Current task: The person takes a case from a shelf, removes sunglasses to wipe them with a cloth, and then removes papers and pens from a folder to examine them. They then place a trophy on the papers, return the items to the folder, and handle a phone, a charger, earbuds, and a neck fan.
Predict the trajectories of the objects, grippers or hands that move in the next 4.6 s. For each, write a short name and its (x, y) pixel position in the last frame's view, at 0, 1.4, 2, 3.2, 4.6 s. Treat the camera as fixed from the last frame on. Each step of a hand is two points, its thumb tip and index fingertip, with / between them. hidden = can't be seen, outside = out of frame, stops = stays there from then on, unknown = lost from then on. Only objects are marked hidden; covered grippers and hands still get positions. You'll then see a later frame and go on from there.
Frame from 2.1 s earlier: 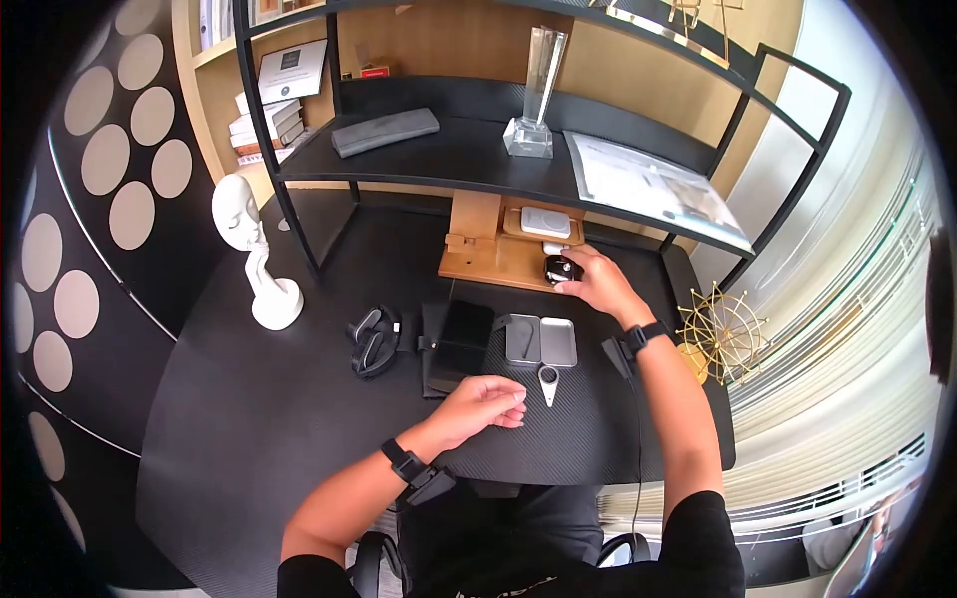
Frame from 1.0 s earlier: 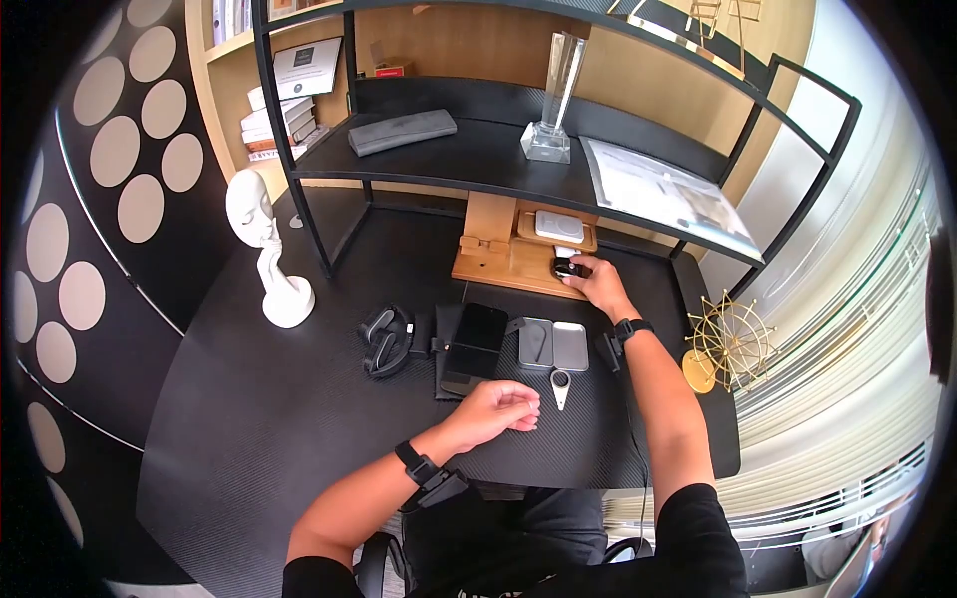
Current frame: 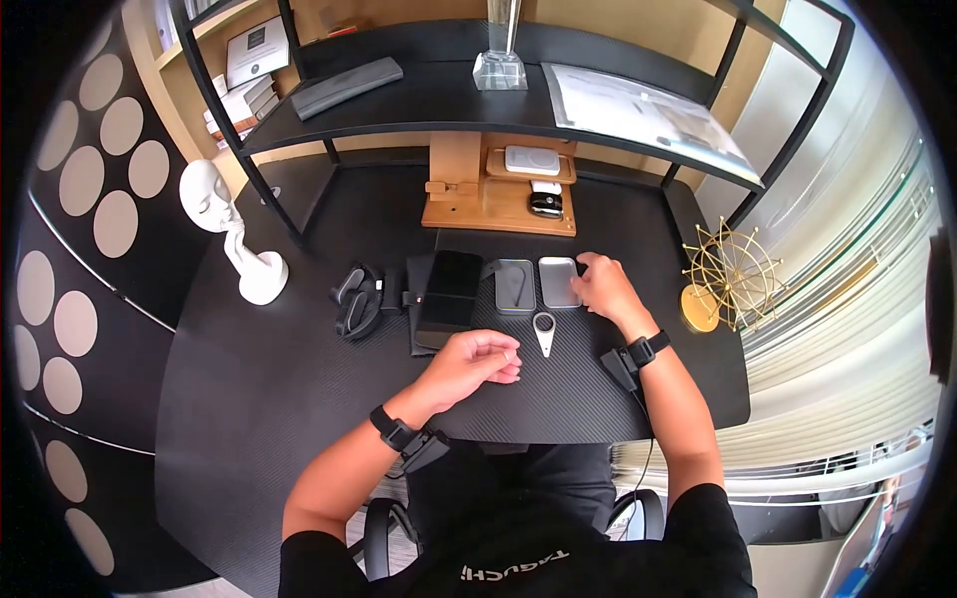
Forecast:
small tin base with dark foam insert: (514, 286) (521, 284) (543, 286) (533, 320) (536, 319)
silver tin lid: (559, 283) (592, 267) stops
silver teardrop-shaped ring tool: (544, 333) (549, 329) (575, 283) (573, 272) (557, 298)
left hand: (509, 352)/(519, 347) (510, 321)/(516, 250) (540, 326)/(549, 245) (530, 330)/(533, 312) (533, 332)/(535, 314)
right hand: (578, 279)/(579, 262) (550, 353)/(552, 315) (570, 274)/(563, 271) (576, 272)/(570, 245) (561, 285)/(552, 273)

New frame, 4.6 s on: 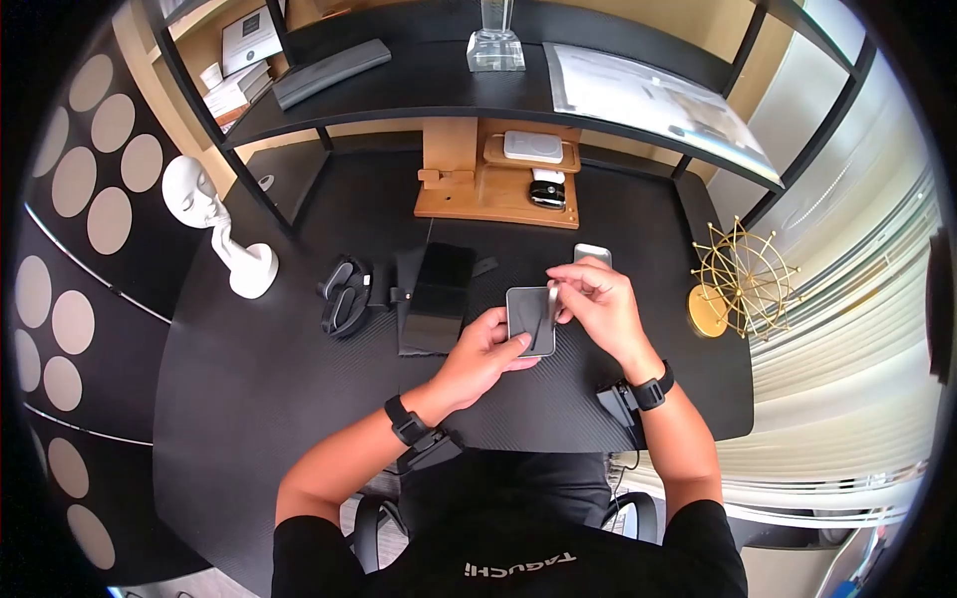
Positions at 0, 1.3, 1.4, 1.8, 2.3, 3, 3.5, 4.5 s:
silver tin lid: (592, 259) (592, 259) (592, 259) (592, 259) (592, 259) (592, 271) (591, 275) (560, 314)
silver teardrop-shaped ring tool: (553, 300) (530, 322) stops
left hand: (526, 336)/(530, 315) (530, 343)/(531, 320) (530, 342)/(531, 320) (526, 333)/(534, 321) (531, 343)/(534, 321) (531, 343)/(535, 322) (532, 343)/(534, 325) (541, 363)/(541, 327)
right hand: (558, 287)/(548, 272) (538, 308)/(536, 285) (537, 315)/(530, 295) (535, 315)/(529, 299) (529, 315)/(528, 299) (580, 275)/(586, 248) (586, 303)/(591, 262) (574, 275)/(561, 285)

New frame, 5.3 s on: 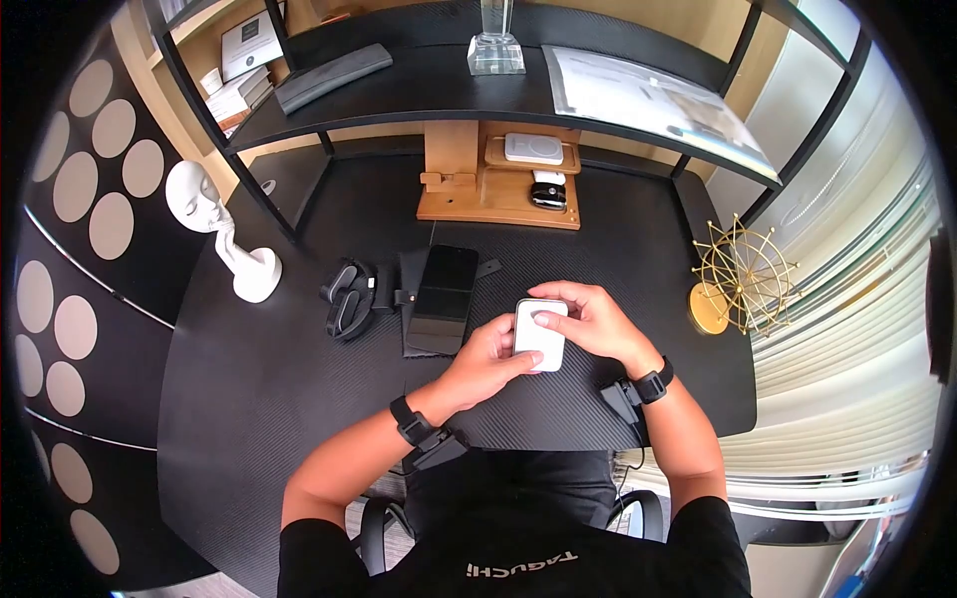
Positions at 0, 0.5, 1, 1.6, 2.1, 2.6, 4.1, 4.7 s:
small tin base with dark foam insert: (538, 338) (536, 336) (536, 325) (541, 324) (542, 301) (516, 200) (508, 188) (508, 188)
silver tin lid: (540, 335) (537, 333) (536, 323) (541, 321) (543, 300) (517, 196) (508, 185) (508, 185)
dark gray smartphone: (443, 298) (443, 298) (443, 298) (443, 298) (443, 298) (443, 298) (455, 303) (468, 303)
left hand: (540, 354)/(543, 326) (537, 350)/(541, 322) (539, 344)/(538, 318) (536, 338)/(542, 315) (536, 315)/(526, 286) (518, 199)/(509, 199) (452, 307)/(425, 270) (482, 310)/(445, 270)
right hand: (538, 316)/(533, 301) (536, 315)/(534, 302) (541, 296)/(536, 297) (544, 289)/(536, 290) (572, 260)/(559, 274) (564, 268)/(555, 278) (559, 273)/(552, 279) (556, 276)/(550, 282)

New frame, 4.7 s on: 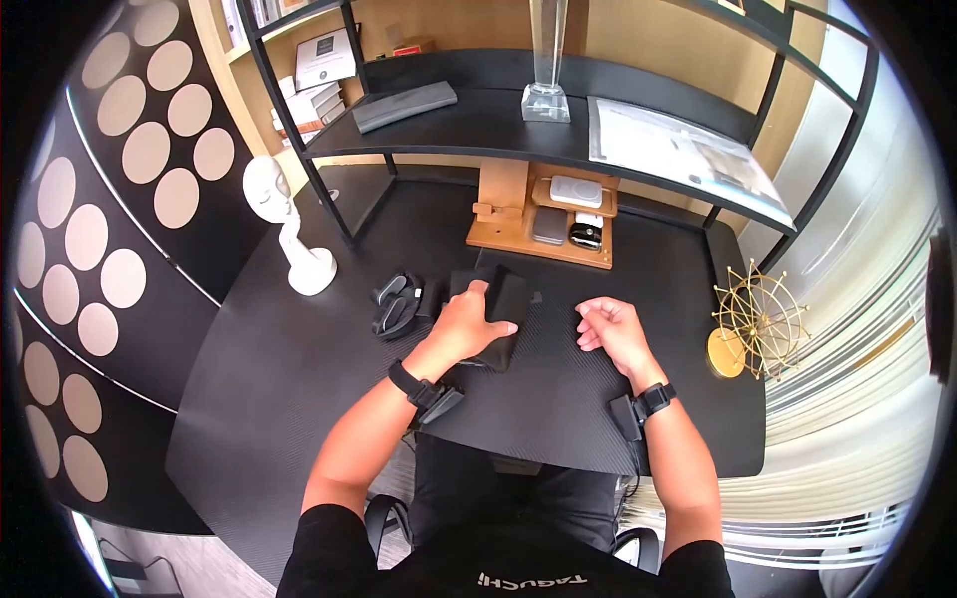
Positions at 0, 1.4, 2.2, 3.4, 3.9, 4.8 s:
dark gray smartphone: (501, 317) (572, 285) (574, 313) (581, 321) (589, 318) (592, 327)
left hand: (513, 329)/(485, 290) (549, 289)/(566, 287) (574, 311)/(590, 323) (578, 353)/(598, 322) (582, 340)/(595, 338) (585, 355)/(597, 348)
right hand: (583, 307)/(578, 312) (590, 304)/(588, 304) (577, 323)/(595, 267) (612, 290)/(602, 279) (619, 285)/(612, 284) (622, 285)/(609, 291)

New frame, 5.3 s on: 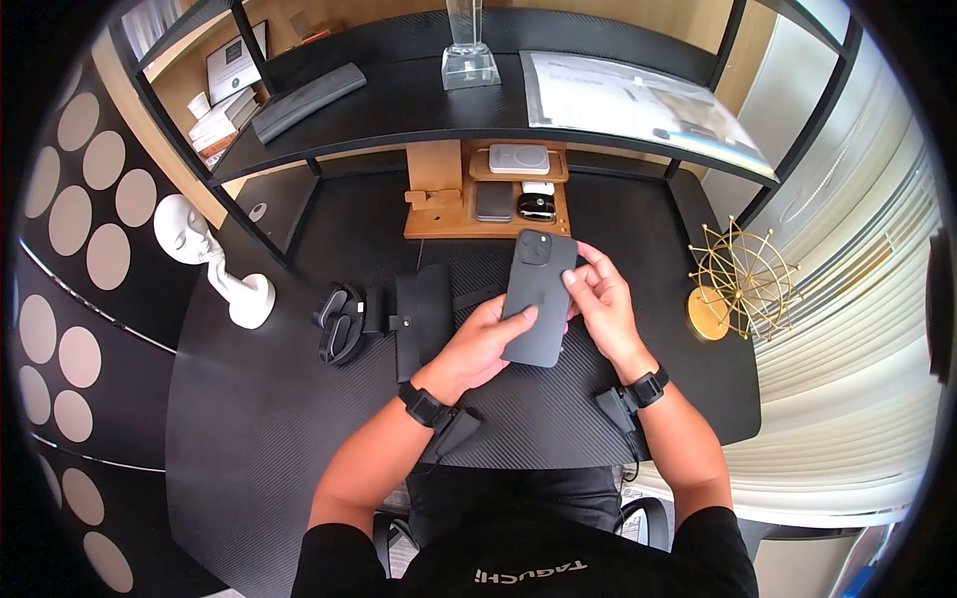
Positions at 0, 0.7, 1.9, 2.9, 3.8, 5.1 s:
dark gray smartphone: (537, 299) (539, 305) (557, 325) (531, 335) (563, 310) (532, 273)
left hand: (537, 311)/(554, 302) (523, 288)/(543, 282) (565, 382)/(563, 338) (526, 298)/(557, 319) (539, 313)/(563, 337) (525, 303)/(535, 273)
right hand: (569, 275)/(571, 246) (552, 314)/(575, 239) (583, 282)/(582, 260) (547, 330)/(535, 294) (566, 305)/(565, 265) (573, 298)/(567, 256)

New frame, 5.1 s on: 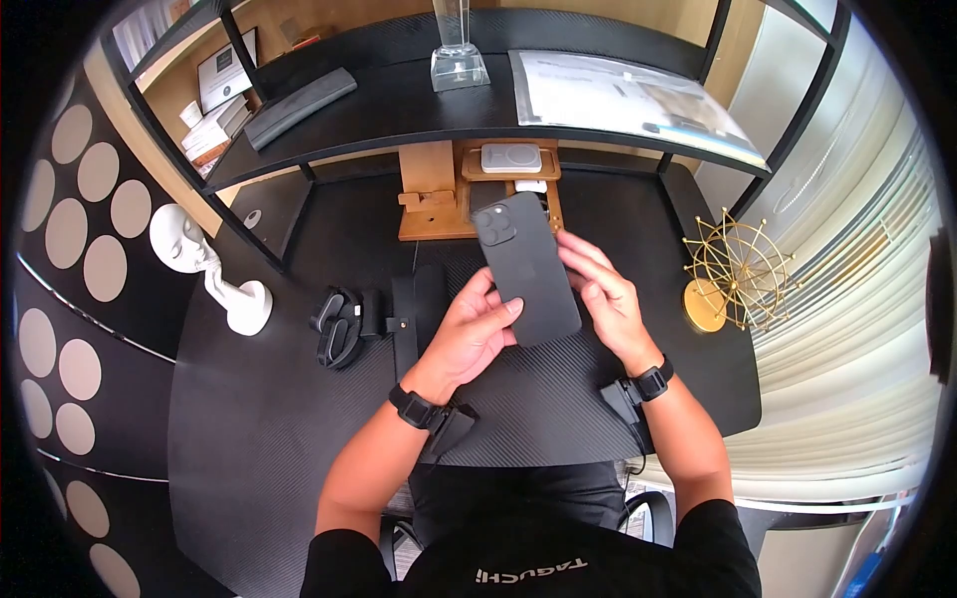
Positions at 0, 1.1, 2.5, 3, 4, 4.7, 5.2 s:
dark gray smartphone: (526, 271) (530, 305) (554, 266) (552, 269) (556, 266) (566, 263) (558, 275)
black leather flap pouch: (417, 318) (417, 318) (417, 318) (444, 329) (496, 271) (496, 270) (500, 283)
left hand: (520, 301)/(529, 270) (496, 314)/(526, 286) (456, 279)/(456, 261) (433, 336)/(405, 307) (492, 279)/(485, 259) (473, 272)/(478, 242) (491, 286)/(479, 237)
right hand: (569, 294)/(561, 252) (525, 326)/(543, 284) (551, 287)/(541, 270) (550, 290)/(541, 278) (563, 280)/(545, 270) (574, 267)/(561, 258) (572, 283)/(553, 270)

